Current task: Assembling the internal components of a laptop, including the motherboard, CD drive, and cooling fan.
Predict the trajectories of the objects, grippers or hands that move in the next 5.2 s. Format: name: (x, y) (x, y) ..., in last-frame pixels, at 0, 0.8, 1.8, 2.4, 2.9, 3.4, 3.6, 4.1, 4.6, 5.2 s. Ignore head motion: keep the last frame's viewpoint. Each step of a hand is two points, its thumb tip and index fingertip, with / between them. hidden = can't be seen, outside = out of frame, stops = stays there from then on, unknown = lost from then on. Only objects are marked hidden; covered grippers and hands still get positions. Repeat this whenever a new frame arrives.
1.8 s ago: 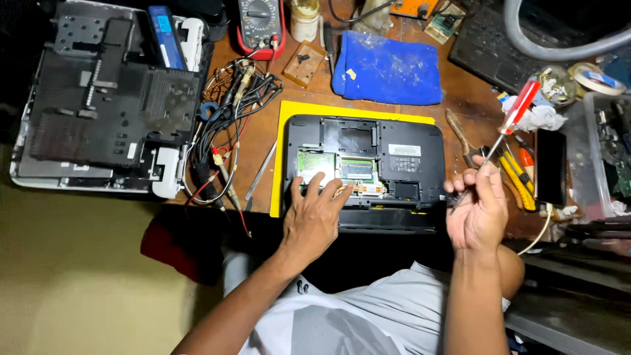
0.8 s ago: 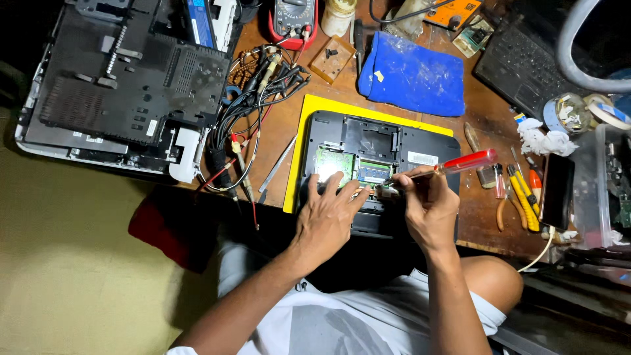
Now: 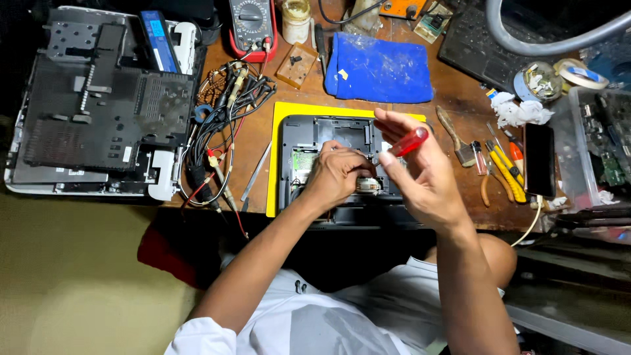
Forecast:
red-handled screwdriver: (390, 153) (392, 147) (394, 150) (392, 144) (385, 144) (401, 153) (429, 162) (422, 162) (430, 158) (440, 158)
left hand: (368, 166)/(372, 176) (360, 164)/(376, 177) (369, 160)/(367, 176) (366, 159)/(368, 176) (365, 156)/(365, 172) (380, 166)/(377, 180) (389, 178)/(399, 173) (385, 178)/(400, 178) (393, 180)/(400, 177) (393, 180)/(398, 183)
right hand: (378, 156)/(380, 115) (384, 137)/(382, 115) (367, 139)/(377, 129) (376, 146)/(390, 104) (369, 143)/(391, 124) (387, 146)/(407, 136) (424, 151)/(441, 144) (417, 151)/(435, 142) (419, 150)/(435, 145) (419, 146)/(420, 139)

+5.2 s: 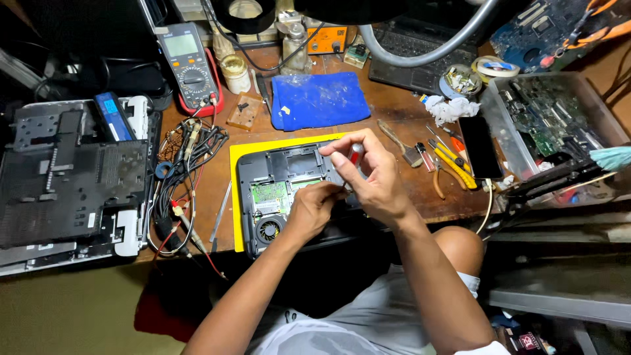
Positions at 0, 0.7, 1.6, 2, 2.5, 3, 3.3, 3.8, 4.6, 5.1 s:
red-handled screwdriver: (353, 163) (356, 162) (350, 167) (358, 166) (360, 167) (360, 166) (348, 168) (343, 172) (352, 167) (347, 191)
left hand: (342, 191)/(347, 193) (344, 192)/(348, 193) (339, 189)/(349, 195) (354, 184)/(356, 189) (355, 187)/(357, 185) (349, 188)/(359, 182) (338, 184)/(348, 192) (348, 190)/(355, 189) (341, 186)/(347, 193) (283, 208)/(277, 189)
right hand: (332, 157)/(333, 150) (374, 140)/(350, 152) (354, 157)/(350, 128) (340, 157)/(359, 135) (351, 144)/(364, 156) (375, 145)/(361, 149) (349, 147)/(341, 169) (347, 145)/(339, 165) (360, 140)/(352, 148) (389, 159)/(383, 176)

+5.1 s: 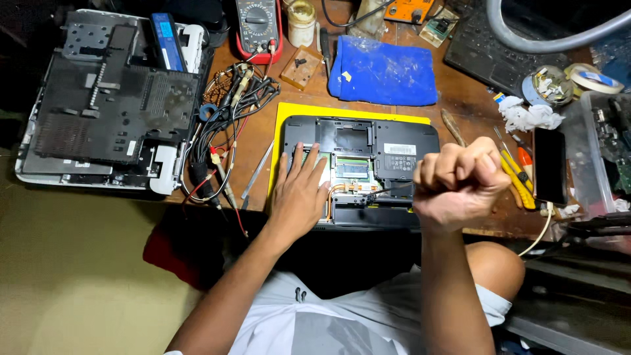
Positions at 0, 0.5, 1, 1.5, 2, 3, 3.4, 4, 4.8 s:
red-handled screwdriver: (419, 182) (397, 176) (394, 173) (390, 166) (387, 169) (382, 161) (391, 165) (394, 172) (414, 171)
left hand: (329, 183)/(325, 161) (325, 181)/(325, 162) (328, 180)/(326, 162) (376, 177)/(383, 184) (381, 182)/(376, 196) (369, 182)/(380, 192) (371, 174)/(378, 188) (381, 176)/(383, 190) (299, 170)/(308, 156)
right hand: (484, 158)/(468, 175) (443, 155)/(433, 172) (438, 148)/(415, 159) (417, 158)/(392, 167) (376, 151)/(402, 168) (375, 160)/(366, 128) (376, 149)/(398, 153) (383, 163)/(388, 155) (387, 175)/(392, 172)

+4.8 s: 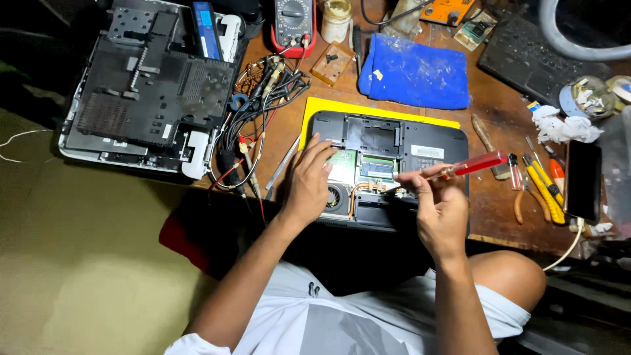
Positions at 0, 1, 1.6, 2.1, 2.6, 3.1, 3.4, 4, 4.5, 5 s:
red-handled screwdriver: (446, 174) (399, 164) (381, 157) (396, 148) (399, 157) (388, 164) (373, 151) (384, 151) (381, 145) (386, 146)
left hand: (327, 164)/(337, 152) (321, 162)/(338, 151) (342, 181)/(374, 183) (371, 169)/(381, 177) (372, 170)/(383, 173) (370, 179)/(378, 180) (358, 170)/(364, 187) (358, 172)/(372, 182) (371, 168)/(373, 176) (362, 176)/(363, 170)
right hand: (418, 176)/(422, 173) (376, 168)/(383, 168) (385, 154)/(375, 115) (376, 124)/(381, 154) (414, 137)/(404, 136) (407, 149)/(398, 140) (376, 136)/(363, 143) (388, 133)/(377, 143) (385, 129)/(370, 130) (380, 135)/(374, 128)

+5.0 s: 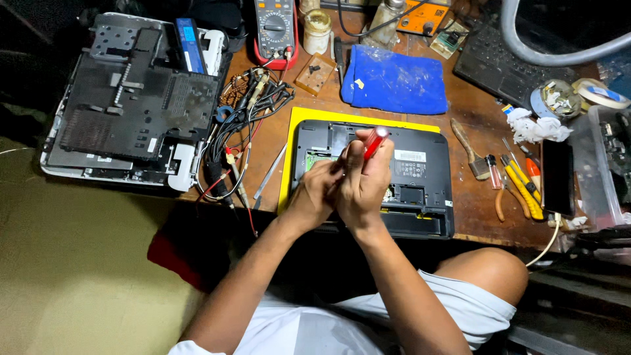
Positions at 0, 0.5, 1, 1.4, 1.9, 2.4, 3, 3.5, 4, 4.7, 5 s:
red-handled screwdriver: (368, 153) (438, 146) (429, 148) (431, 162) stops
metal tweezers: (270, 171) (270, 171) (270, 171) (270, 171) (270, 171) (270, 171) (270, 171) (270, 171) (270, 171) (325, 131) (333, 165)
left hand: (348, 183)/(349, 177) (297, 161)/(307, 152) (298, 166)/(308, 159) (288, 164)/(301, 155) (288, 163)/(300, 152) (289, 164)/(302, 156) (307, 174)/(303, 178) (306, 173)/(301, 176) (311, 194)/(302, 205) (287, 169)/(290, 167) (295, 182)/(295, 180)
right hand: (362, 143)/(356, 136) (436, 145)/(440, 134) (428, 152)/(438, 149) (319, 185)/(316, 180) (306, 186)/(307, 183) (308, 189)/(308, 182) (352, 160)/(355, 156) (377, 157)/(378, 157) (296, 159)/(291, 157) (328, 122)/(330, 115) (330, 172)/(326, 166)

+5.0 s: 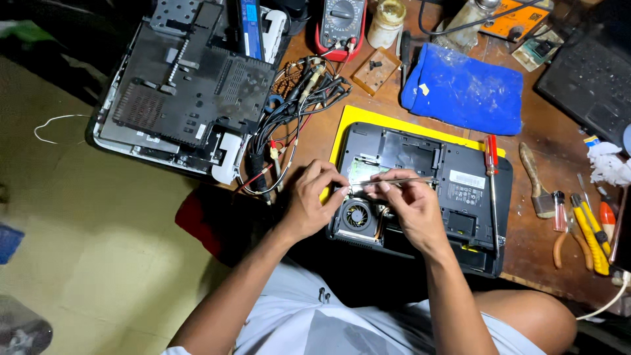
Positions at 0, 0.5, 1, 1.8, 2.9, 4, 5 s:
metal tweezers: (392, 181) (396, 186) (393, 185) (394, 190) (397, 192) (391, 195) (391, 200)
right hand: (384, 186)/(381, 179) (383, 193)/(385, 183) (377, 192)/(379, 184) (381, 195)/(385, 187) (380, 194)/(382, 185) (370, 196)/(373, 189) (369, 195)/(373, 194)

